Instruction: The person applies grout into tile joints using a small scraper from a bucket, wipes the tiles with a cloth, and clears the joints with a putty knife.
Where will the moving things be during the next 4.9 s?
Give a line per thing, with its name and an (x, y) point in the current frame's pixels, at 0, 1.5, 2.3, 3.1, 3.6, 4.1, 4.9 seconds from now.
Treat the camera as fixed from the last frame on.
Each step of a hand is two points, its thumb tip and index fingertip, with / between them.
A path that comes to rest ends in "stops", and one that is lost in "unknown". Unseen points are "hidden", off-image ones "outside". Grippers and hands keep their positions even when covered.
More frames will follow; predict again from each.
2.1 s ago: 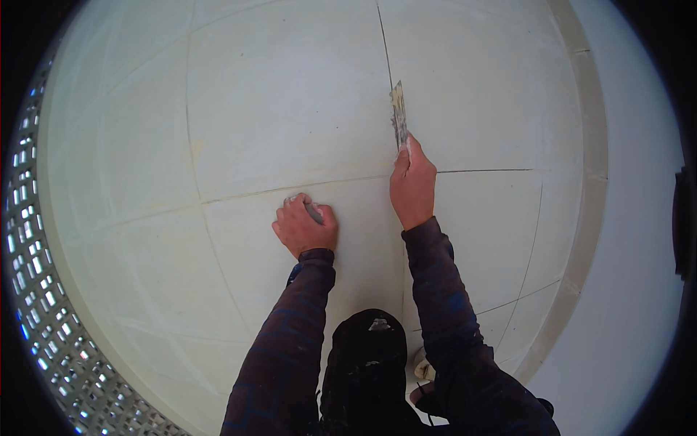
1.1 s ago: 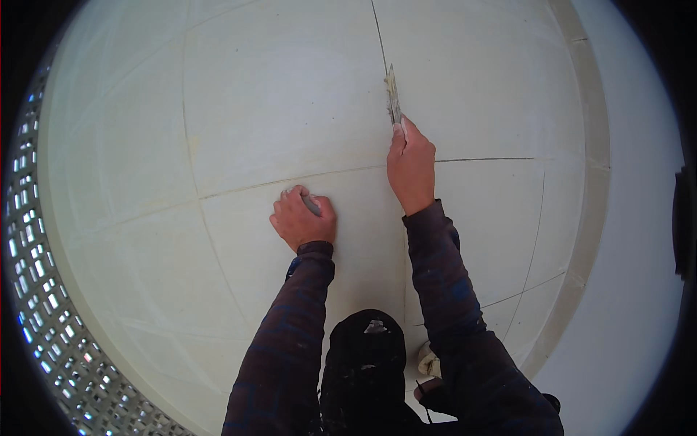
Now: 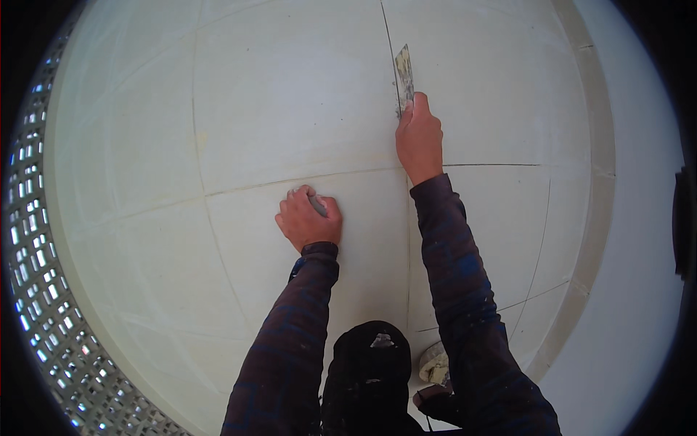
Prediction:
metal putty knife with pale handle: (406, 85) (394, 67) (515, 271) stops
dark blue cloth: hidden hidden hidden (485, 396) (587, 358) (618, 271) (487, 144)
left hand: (318, 199)/(309, 192) (318, 197)/(309, 192) (287, 165)/(274, 163) (279, 221)/(280, 198) (395, 324)/(395, 301) (549, 274)/(555, 240) (373, 203)/(371, 179)
right hand: (406, 108)/(410, 106) (393, 95)/(402, 90) (498, 290)/(507, 269) (498, 395)/(495, 398) (606, 385)/(606, 380) unknown

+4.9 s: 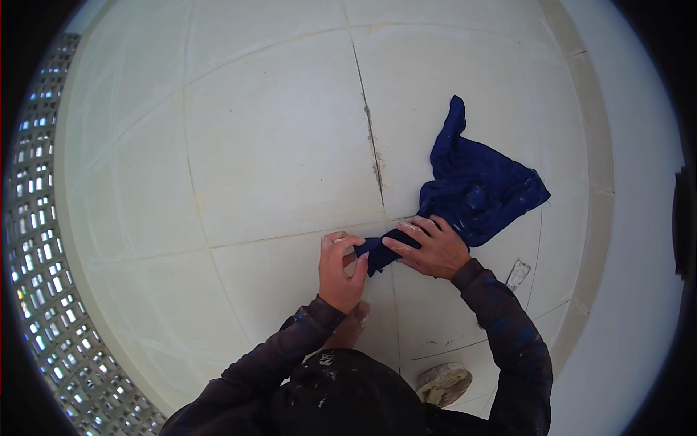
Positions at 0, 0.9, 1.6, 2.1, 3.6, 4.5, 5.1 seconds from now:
dark blue cloth: (474, 191) (452, 163) (468, 156) (461, 161) (473, 196) (521, 252) (542, 299)
left hand: (364, 256)/(360, 237) (296, 230)/(289, 213) (314, 227)/(309, 211) (437, 202)/(417, 151) (422, 223)/(427, 197) (495, 288)/(517, 263) (502, 305)/(526, 298)
right hand: (403, 257)/(384, 239) (362, 124)/(360, 119) (488, 91)/(498, 79) (444, 118)/(463, 113) (430, 128)/(440, 120) (553, 214)/(556, 215) (526, 350)/(533, 345)

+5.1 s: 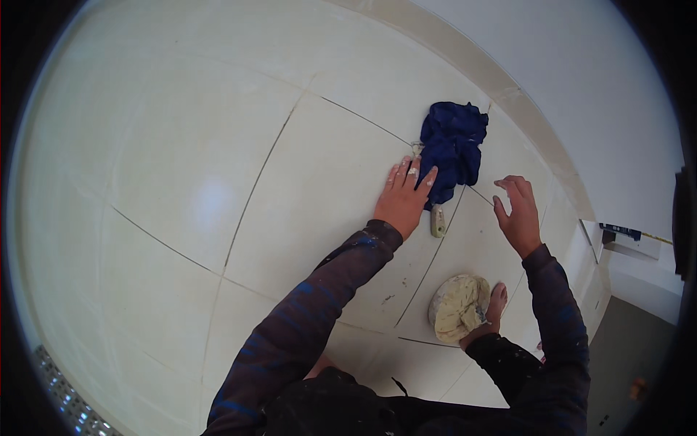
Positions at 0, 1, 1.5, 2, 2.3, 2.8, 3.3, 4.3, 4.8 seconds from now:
dark blue cloth: (451, 147) (540, 147) stops
small round bucket of grout: (460, 307) (459, 305) (465, 309) (430, 295) (350, 360) (354, 373) (383, 330) (348, 319) (345, 318)
small blue-grey grout scraper: (473, 319) (474, 314) (492, 299) (468, 375) outside (361, 413) (488, 276) (426, 70) (443, 35)
left hand: (423, 197)/(433, 166) (435, 308)/(429, 293) (448, 304)/(440, 281) (386, 323)/(394, 264) (307, 398)/(293, 293) (333, 407)/(267, 327) (377, 393)/(312, 355) (354, 380)/(321, 353) (351, 382)/(320, 354)
right hand: (499, 199)/(500, 188) (470, 322)/(476, 312) (494, 305)/(498, 300) (515, 324)/(516, 301) (383, 364)/(351, 358) (376, 327)/(338, 331) (488, 260)/(457, 260) (432, 76)/(424, 71) (441, 43)/(431, 32)

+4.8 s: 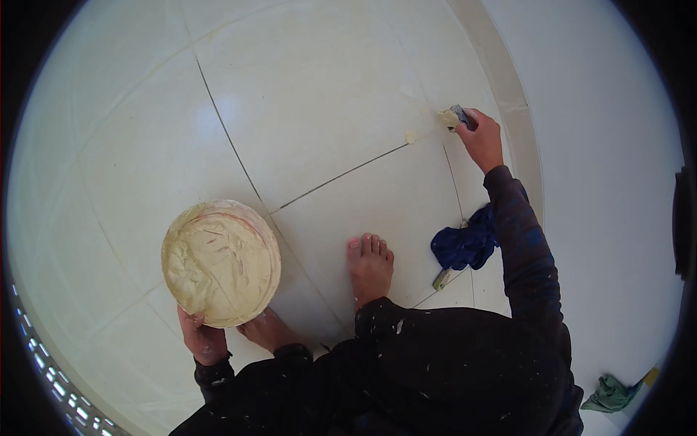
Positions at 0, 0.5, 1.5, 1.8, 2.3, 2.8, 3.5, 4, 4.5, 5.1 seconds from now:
small round bucket of grout: (221, 264) (222, 263) (217, 260) (217, 260) (211, 249) (204, 246) (203, 242) (205, 244) stops
small blue-grey grout scraper: (456, 118) (439, 114) (441, 113) (395, 154) (297, 221) (428, 214) (340, 225) (354, 182) (356, 178) (330, 207)
left hand: (193, 314)/(188, 279) (193, 315)/(187, 279) (187, 313)/(184, 277) (188, 313)/(184, 278) (183, 301)/(180, 266) (174, 297)/(173, 267) (173, 294)/(172, 261) stops
right hand: (455, 124)/(457, 112) (441, 123)/(442, 108) (442, 120)/(445, 110) (398, 166)/(399, 146) (303, 236)/(302, 218) (428, 224)/(434, 212) (349, 239)/(343, 225) (371, 197)/(359, 180) (370, 188)/(355, 172) (341, 221)/(331, 203)

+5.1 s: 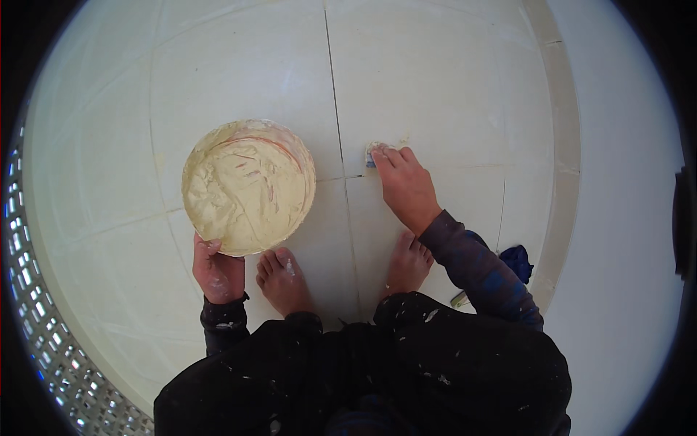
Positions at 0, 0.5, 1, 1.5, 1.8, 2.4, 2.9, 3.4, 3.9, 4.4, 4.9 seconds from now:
small blue-grey grout scraper: (376, 155) (392, 141) (456, 153) (455, 173) (420, 184) (386, 38) (369, 178) (376, 1) (394, 61) (373, 56) (377, 137)
right hand: (386, 169)/(376, 151) (402, 156)/(396, 137) (457, 164)/(461, 145) (455, 180)/(459, 164) (421, 197)/(425, 180) (397, 46)/(388, 33) (380, 187)/(375, 176) (392, 10)/(382, 1) (405, 67)/(399, 57) (392, 65)/(378, 53) (394, 149)/(382, 132)

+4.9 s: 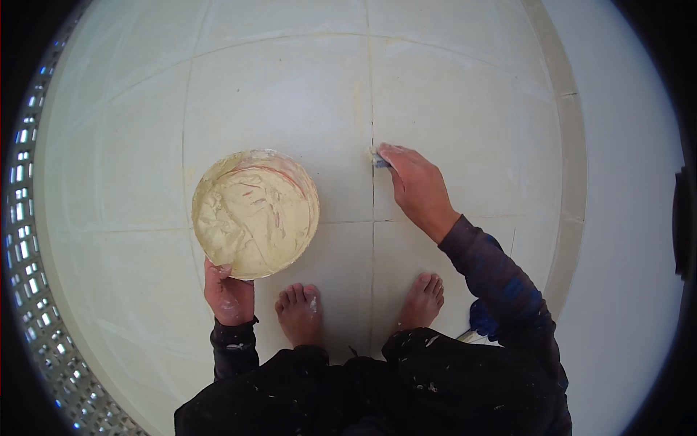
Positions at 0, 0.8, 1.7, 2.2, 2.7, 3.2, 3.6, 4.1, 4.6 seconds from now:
small blue-grey grout scraper: (378, 158) (343, 56) (367, 186) (374, 114) (382, 74) (364, 179) (345, 102) (377, 206) (405, 189)
left hand: (222, 267)/(221, 234) (221, 269)/(220, 236) (219, 267)/(220, 235) (219, 267)/(219, 235) (219, 269)/(218, 233) (222, 268)/(222, 233) (219, 268)/(219, 234) (216, 257)/(218, 222) (213, 255)/(218, 223)
right hand: (396, 169)/(383, 153) (361, 61)/(348, 53) (375, 201)/(365, 183) (389, 128)/(378, 114) (395, 81)/(384, 71) (379, 194)/(366, 178) (362, 111)/(350, 100) (383, 233)/(380, 215) (408, 204)/(411, 190)

